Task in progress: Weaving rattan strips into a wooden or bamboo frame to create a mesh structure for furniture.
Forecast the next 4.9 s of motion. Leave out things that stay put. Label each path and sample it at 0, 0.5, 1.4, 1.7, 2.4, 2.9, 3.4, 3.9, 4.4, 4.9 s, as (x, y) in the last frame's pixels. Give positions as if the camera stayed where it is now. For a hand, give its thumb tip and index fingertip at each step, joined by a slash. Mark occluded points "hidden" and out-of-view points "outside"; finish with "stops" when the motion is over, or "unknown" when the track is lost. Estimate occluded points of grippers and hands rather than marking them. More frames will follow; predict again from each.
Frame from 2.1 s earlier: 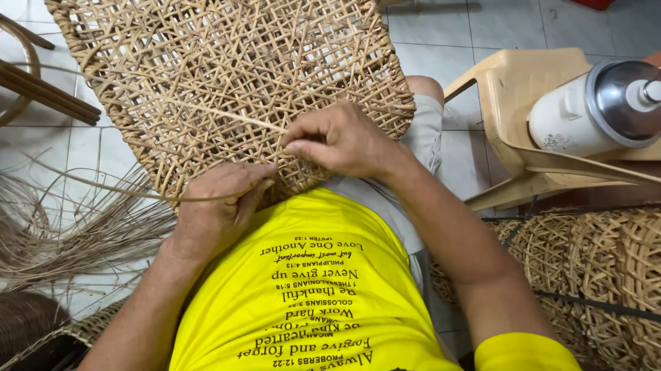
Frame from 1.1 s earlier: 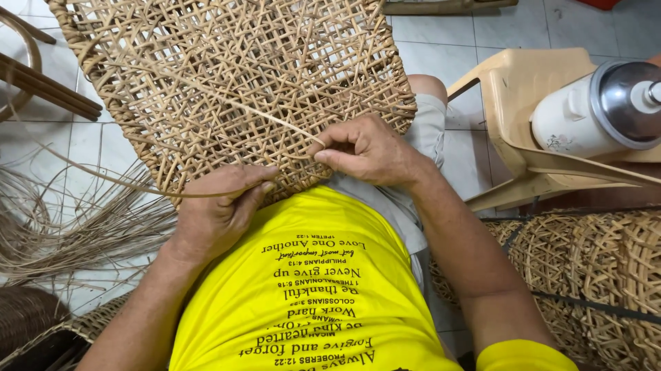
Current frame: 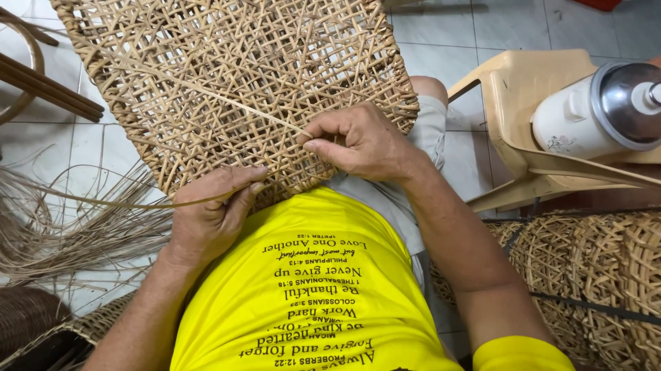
long thin rattan strip: (248, 108) (235, 110) (245, 125) (249, 128) (254, 125) (250, 111) (247, 91) (260, 82) (265, 89) (249, 106)
left hand: (258, 184)/(266, 172) (267, 181)/(272, 171) (259, 184)/(267, 173) (245, 176)/(253, 167) (243, 172)/(251, 163) (243, 171)/(252, 162) (244, 174)/(253, 165) (242, 173)/(249, 163) (243, 174)/(249, 165) (256, 176)/(264, 168)
right hand: (309, 143)/(300, 148) (300, 140)/(290, 144) (306, 154)/(296, 154) (309, 159)/(298, 157) (311, 156)/(302, 155) (308, 151)/(300, 153) (294, 140)/(287, 140) (301, 134)/(294, 130) (305, 142)/(298, 137) (300, 148)/(293, 147)

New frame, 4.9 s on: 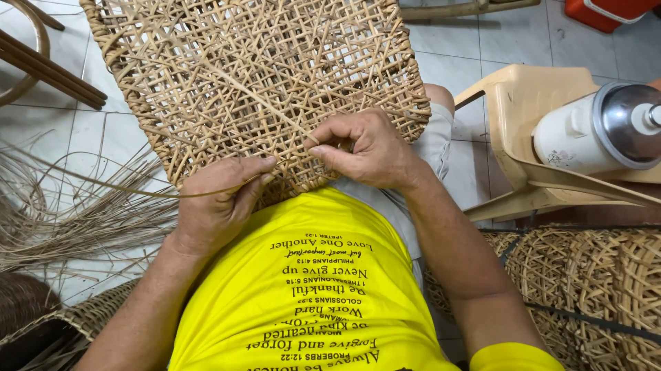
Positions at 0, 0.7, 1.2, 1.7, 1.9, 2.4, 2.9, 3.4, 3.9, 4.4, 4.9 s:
long thin rattan strip: (263, 103) (288, 115) (323, 116) (317, 104) (306, 104) (295, 224) (249, 90) (259, 93) (254, 99) (255, 113) (261, 106)
left hand: (265, 173)/(274, 165) (257, 176)/(265, 167) (255, 169)/(264, 161) (265, 170)/(271, 158) (270, 180)/(280, 171) (285, 258)/(299, 239) (286, 190)/(289, 177) (270, 180)/(279, 172) (279, 175)/(286, 168) (245, 145)/(254, 138) (284, 140)/(280, 143)
right hand: (311, 148)/(304, 147) (331, 168)/(324, 164) (329, 166)/(324, 159) (323, 160)/(318, 155) (318, 157)/(313, 154) (314, 131)/(312, 131) (302, 121)/(302, 123) (313, 131)/(306, 128) (305, 138)/(299, 134) (309, 146)/(299, 144) (310, 154)/(297, 156)

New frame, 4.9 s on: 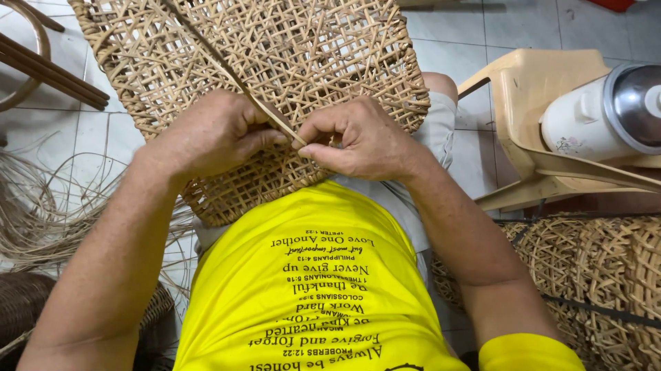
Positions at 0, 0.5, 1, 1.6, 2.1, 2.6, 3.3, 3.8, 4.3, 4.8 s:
long thin rattan strip: (253, 100) (246, 98) (268, 79) (269, 80) (248, 102) (252, 99) (251, 96) (251, 97) (260, 110) (260, 113)
left hand: (279, 135)/(275, 137) (277, 144)/(282, 137) (276, 139)/(279, 134) (265, 131)/(271, 130) (269, 133)/(275, 132) (278, 143)/(282, 138) (270, 135)/(271, 132) (280, 140)/(282, 137) stops
right hand: (304, 148)/(291, 150) (296, 139)/(285, 138) (304, 131)/(297, 123) (302, 131)/(299, 125) (300, 149)/(293, 148) (301, 149)/(293, 148) (301, 146)/(292, 145) (300, 146)/(292, 146) (321, 159)/(310, 150) (322, 171)/(308, 163)

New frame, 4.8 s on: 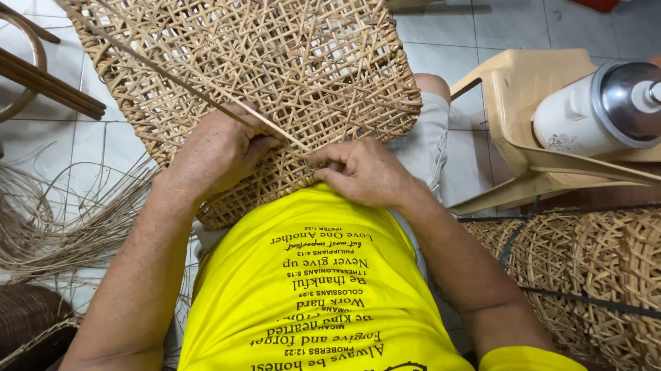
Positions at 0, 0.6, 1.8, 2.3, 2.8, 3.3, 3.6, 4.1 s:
left hand: (275, 145)/(278, 137) (271, 144)/(275, 134) (272, 144)/(275, 135) (272, 145)/(279, 131) (288, 148)/(290, 140) (291, 150)/(290, 141) (296, 148)/(296, 138) (293, 142)/(297, 129)
right hand: (320, 172)/(306, 165) (320, 190)/(308, 158) (335, 182)/(313, 157) (332, 180)/(309, 157) (329, 181)/(312, 158) (316, 165)/(318, 167) (323, 169)/(332, 168) (359, 182)/(362, 175)

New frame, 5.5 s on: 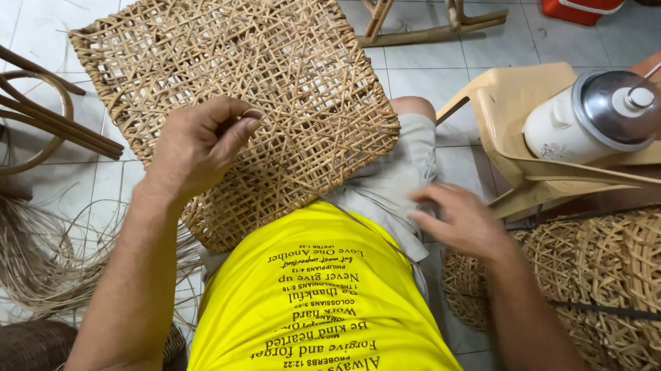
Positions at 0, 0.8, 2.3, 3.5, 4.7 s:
long thin rattan strip: (254, 112) (303, 184) (303, 184) (294, 181) (258, 167)
left hand: (249, 119)/(254, 125) (289, 182)/(294, 143) (294, 179)/(276, 131) (300, 189)/(298, 198) (227, 155)/(234, 144)
right hand: (414, 215)/(410, 202) (364, 219)/(365, 223) (320, 193)/(316, 191) (314, 194)/(312, 195) (335, 196)/(331, 199)

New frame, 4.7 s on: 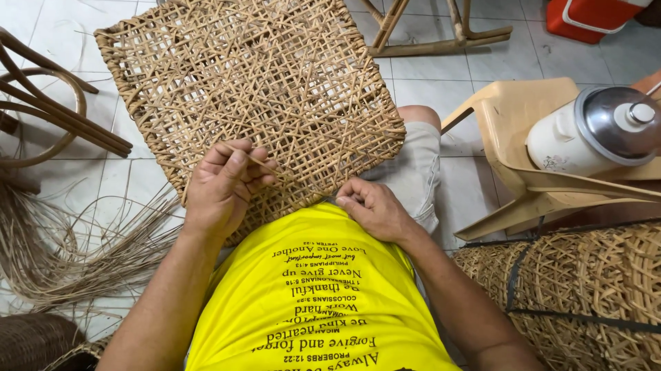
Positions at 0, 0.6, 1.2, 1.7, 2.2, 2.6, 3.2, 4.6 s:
long thin rattan strip: (266, 167) (258, 173) (247, 203) (247, 215) (241, 158) (302, 173) (296, 169) (269, 169)
square woven rattan panel: (251, 105) (249, 106) (251, 107) (252, 108) (251, 108) (247, 106) (247, 106) (239, 97)
left hand: (238, 154)/(245, 143) (226, 168)/(227, 154) (222, 186)/(245, 187) (227, 198)/(234, 211) (237, 167)/(257, 157) (275, 181)/(291, 172) (283, 177)/(296, 161) (284, 181)/(277, 151)
right hand: (340, 199)/(336, 201) (341, 199)/(337, 200) (344, 200)/(341, 201) (344, 199)/(341, 201) (342, 201)/(341, 203) (353, 210)/(351, 216) (373, 226)/(370, 229) (291, 184)/(281, 182)

